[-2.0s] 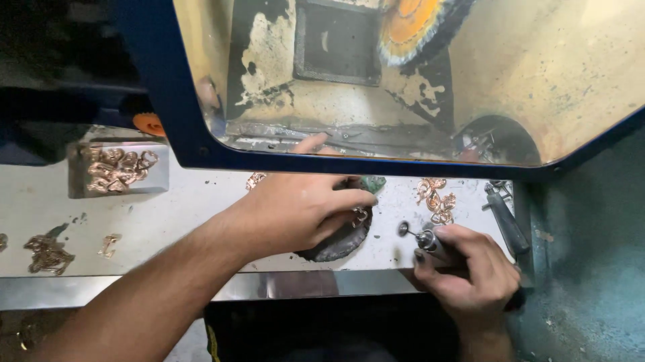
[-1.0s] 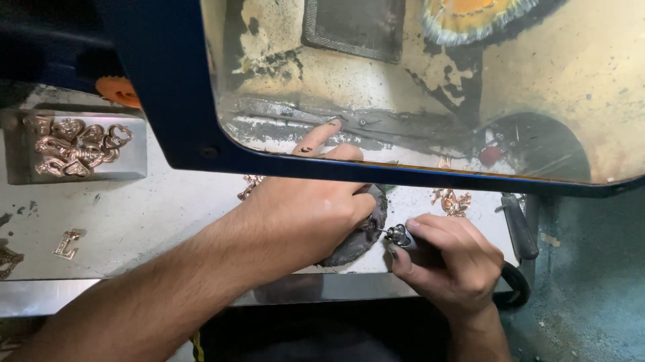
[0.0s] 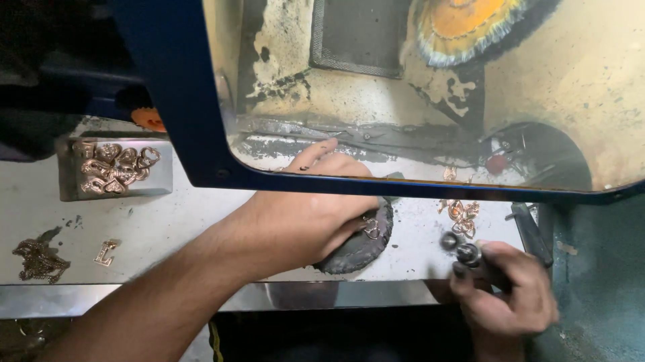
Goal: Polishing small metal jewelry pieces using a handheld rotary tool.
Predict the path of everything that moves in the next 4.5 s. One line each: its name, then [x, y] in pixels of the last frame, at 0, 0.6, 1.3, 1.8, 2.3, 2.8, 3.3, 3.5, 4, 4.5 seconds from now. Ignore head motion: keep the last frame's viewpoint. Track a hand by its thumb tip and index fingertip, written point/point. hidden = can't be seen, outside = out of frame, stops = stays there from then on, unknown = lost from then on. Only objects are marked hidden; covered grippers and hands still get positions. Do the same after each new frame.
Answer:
grey rotary tool handpiece: [482, 263] [467, 255] [433, 293] [403, 308] [408, 293] [390, 295] [357, 281] [376, 299] [403, 317] [397, 318]
black-handled chuck key: [531, 233] [531, 233] [531, 233] [531, 233] [541, 278] [476, 312] [482, 325] [466, 309] [472, 312] [466, 330]
small wheel brush bit: [450, 241] [435, 229] [428, 273] [409, 270] [408, 264] [392, 255] [348, 248] [365, 258] [414, 303] [405, 303]
left hand: [362, 212]/[360, 213] [263, 184]/[254, 184] outside/[391, 302] [424, 335]/[442, 251] [433, 314]/[437, 321] [385, 284]/[414, 284] [381, 295]/[371, 271] [360, 297]/[401, 268] [425, 339]/[422, 309] [409, 331]/[413, 323]
right hand: [460, 264]/[490, 249] [449, 279]/[473, 238] [457, 294]/[449, 258] [534, 279]/[569, 255] [559, 284]/[556, 248] [467, 329]/[479, 284] [461, 337]/[460, 300] [446, 317]/[460, 287] [450, 322]/[469, 303] [453, 346]/[471, 324]

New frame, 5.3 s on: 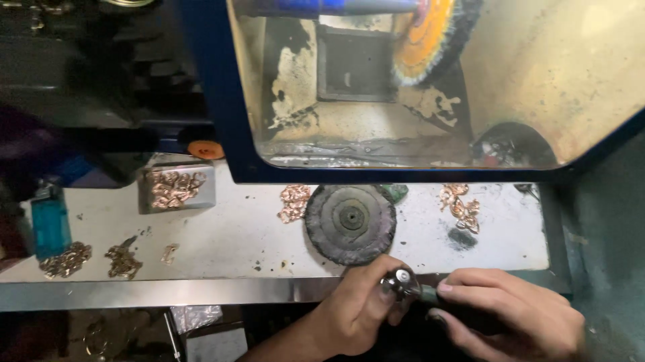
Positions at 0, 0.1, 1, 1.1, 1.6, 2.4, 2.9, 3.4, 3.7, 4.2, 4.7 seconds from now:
grey rotary tool handpiece: [393, 288] [394, 287] [401, 279] [403, 281] [399, 280] [407, 307] [404, 303] stops
black-handled chuck key: [448, 302] [448, 298] [452, 291] [455, 291] [506, 276] [532, 232] stops
small wheel brush bit: [402, 276] [405, 272] [415, 261] [418, 264] [411, 265] [540, 290] hidden hidden hidden hidden hidden
small wheel brush bit: hidden hidden hidden hidden hidden hidden hidden hidden [520, 198] [524, 231] [532, 227]
left hand: [392, 288]/[411, 288] [398, 285]/[409, 283] [416, 274]/[418, 272] [419, 277]/[424, 272] [414, 278]/[419, 286] [426, 313]/[422, 298] [423, 309]/[417, 299] [427, 308]/[416, 304] stops
right hand: [439, 315]/[440, 287] [449, 315]/[449, 281] [475, 308]/[455, 279] [476, 322]/[459, 316] [490, 287]/[505, 282] [537, 287]/[510, 279] [495, 149]/[525, 133] [523, 174]/[536, 193] [536, 205]/[537, 201] [532, 241]/[540, 213] [524, 233]/[534, 209]

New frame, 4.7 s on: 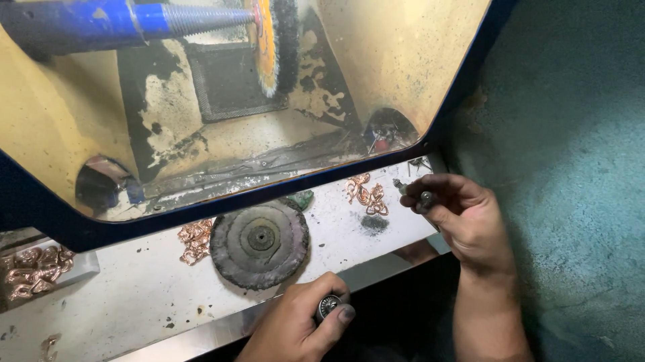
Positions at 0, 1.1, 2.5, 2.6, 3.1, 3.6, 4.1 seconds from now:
grey rotary tool handpiece: [329, 308] [330, 306] [329, 302] [327, 303] [325, 307] [322, 311] [314, 307]
black-handled chuck key: [413, 199] [413, 199] [413, 199] [413, 199] [413, 199] [413, 199] [434, 206]
small wheel brush bit: [426, 199] [462, 171] [347, 285] [346, 299] [344, 276] [338, 299] [319, 293]
left hand: [350, 305]/[343, 302] [352, 304]/[342, 305] [343, 312]/[348, 293] [337, 303]/[346, 298] [330, 313]/[346, 302] [336, 311]/[347, 307] [312, 303]/[327, 319]
right hand: [422, 206]/[423, 182] [470, 169]/[470, 167] [356, 294]/[352, 286] [364, 308]/[352, 298] [351, 283]/[356, 280] [357, 313]/[345, 301] [433, 207]/[435, 193]

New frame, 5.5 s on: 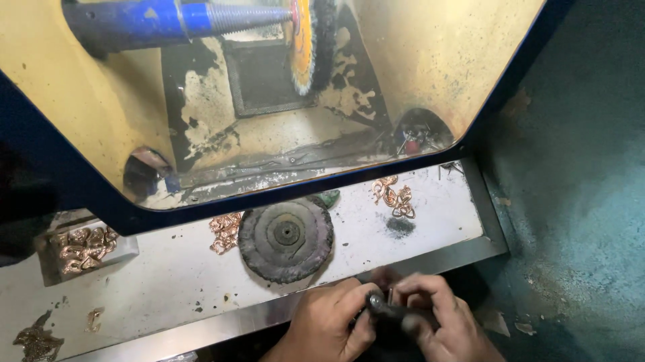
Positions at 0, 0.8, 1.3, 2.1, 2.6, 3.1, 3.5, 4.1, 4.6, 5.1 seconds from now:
grey rotary tool handpiece: [367, 314] [366, 298] [366, 296] [335, 301] [466, 244] [465, 234] [460, 235] [399, 226] [378, 220] [389, 224]
black-handled chuck key: [405, 318] [405, 311] [405, 308] [461, 198] [458, 194] stops
small wheel brush bit: [375, 300] [371, 285] [370, 280] [313, 261] [464, 213] [462, 201] [457, 199] [370, 188] [345, 187] [348, 193]
small rose-gold heart pendant: hidden hidden hidden hidden hidden hidden [385, 192] [329, 230] [326, 229] [321, 228]
left hand: [375, 313]/[381, 296] [370, 299]/[381, 271] [371, 294]/[375, 277] [326, 270]/[343, 269] [403, 266]/[402, 225] [365, 199]/[371, 197] [352, 201]/[367, 198] [308, 231]/[321, 222] [334, 206]/[317, 194] [331, 214]/[319, 184]
right hand: [411, 317]/[400, 288] [391, 317]/[391, 292] [384, 312]/[394, 295] [451, 211]/[457, 181] [460, 258]/[465, 228] [456, 246]/[466, 213] [451, 246]/[465, 211] [395, 244]/[395, 202] [372, 233]/[381, 201] [371, 242]/[386, 200]

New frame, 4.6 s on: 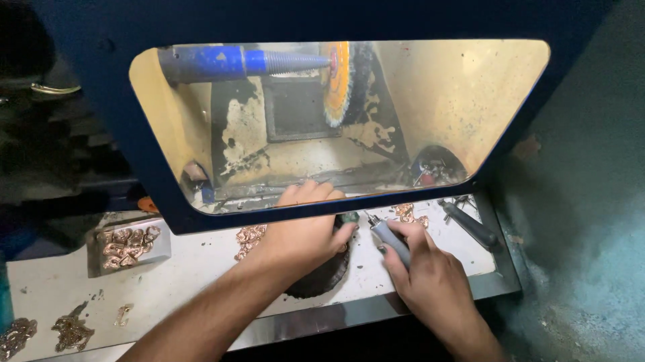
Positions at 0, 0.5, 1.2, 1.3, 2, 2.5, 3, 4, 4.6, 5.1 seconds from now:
grey rotary tool handpiece: [393, 242] [403, 247] [385, 253] [383, 253] [379, 253] [381, 252] [384, 253] [392, 248] [377, 255] [388, 251]
small wheel brush bit: [363, 209] [366, 214] [344, 249] [344, 250] [345, 249] [344, 246] [347, 250] [357, 242] [343, 252] [353, 244]
left hand: [352, 226]/[336, 213] [349, 232]/[340, 204] [318, 233]/[319, 244] [312, 236]/[313, 251] [318, 236]/[315, 254] [314, 235]/[313, 256] [320, 251]/[319, 258] [332, 244]/[319, 248] [327, 243]/[322, 260] [325, 248]/[318, 256]
right hand: [386, 254]/[396, 225] [385, 263]/[401, 224] [367, 262]/[381, 236] [369, 260]/[379, 238] [367, 261]/[378, 236] [365, 261]/[379, 236] [366, 265]/[383, 238] [374, 261]/[393, 235] [363, 265]/[376, 240] [372, 261]/[389, 237]

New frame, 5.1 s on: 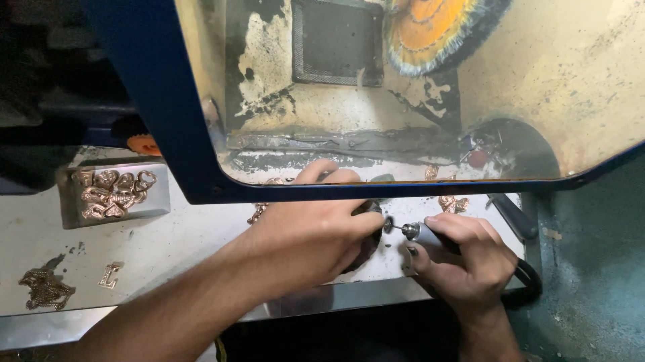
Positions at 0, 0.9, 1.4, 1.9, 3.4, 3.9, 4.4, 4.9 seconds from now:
grey rotary tool handpiece: [431, 238] [413, 236] [413, 236] [421, 240] [410, 239] [430, 227] [408, 242] [408, 243]
small wheel brush bit: [388, 224] [371, 227] [371, 226] [377, 229] [368, 230] [390, 209] [364, 233] [365, 234]
left hand: [362, 228]/[355, 237] [366, 241]/[349, 221] [368, 242]/[348, 218] [349, 214]/[343, 226] [332, 215]/[347, 221] [342, 216]/[348, 224] stops
right hand: [411, 248]/[433, 222] [397, 244]/[414, 218] [398, 244]/[415, 219] [401, 249]/[424, 223] [393, 246]/[410, 225] [411, 227]/[432, 214] [389, 250]/[407, 226] [389, 251]/[406, 228]

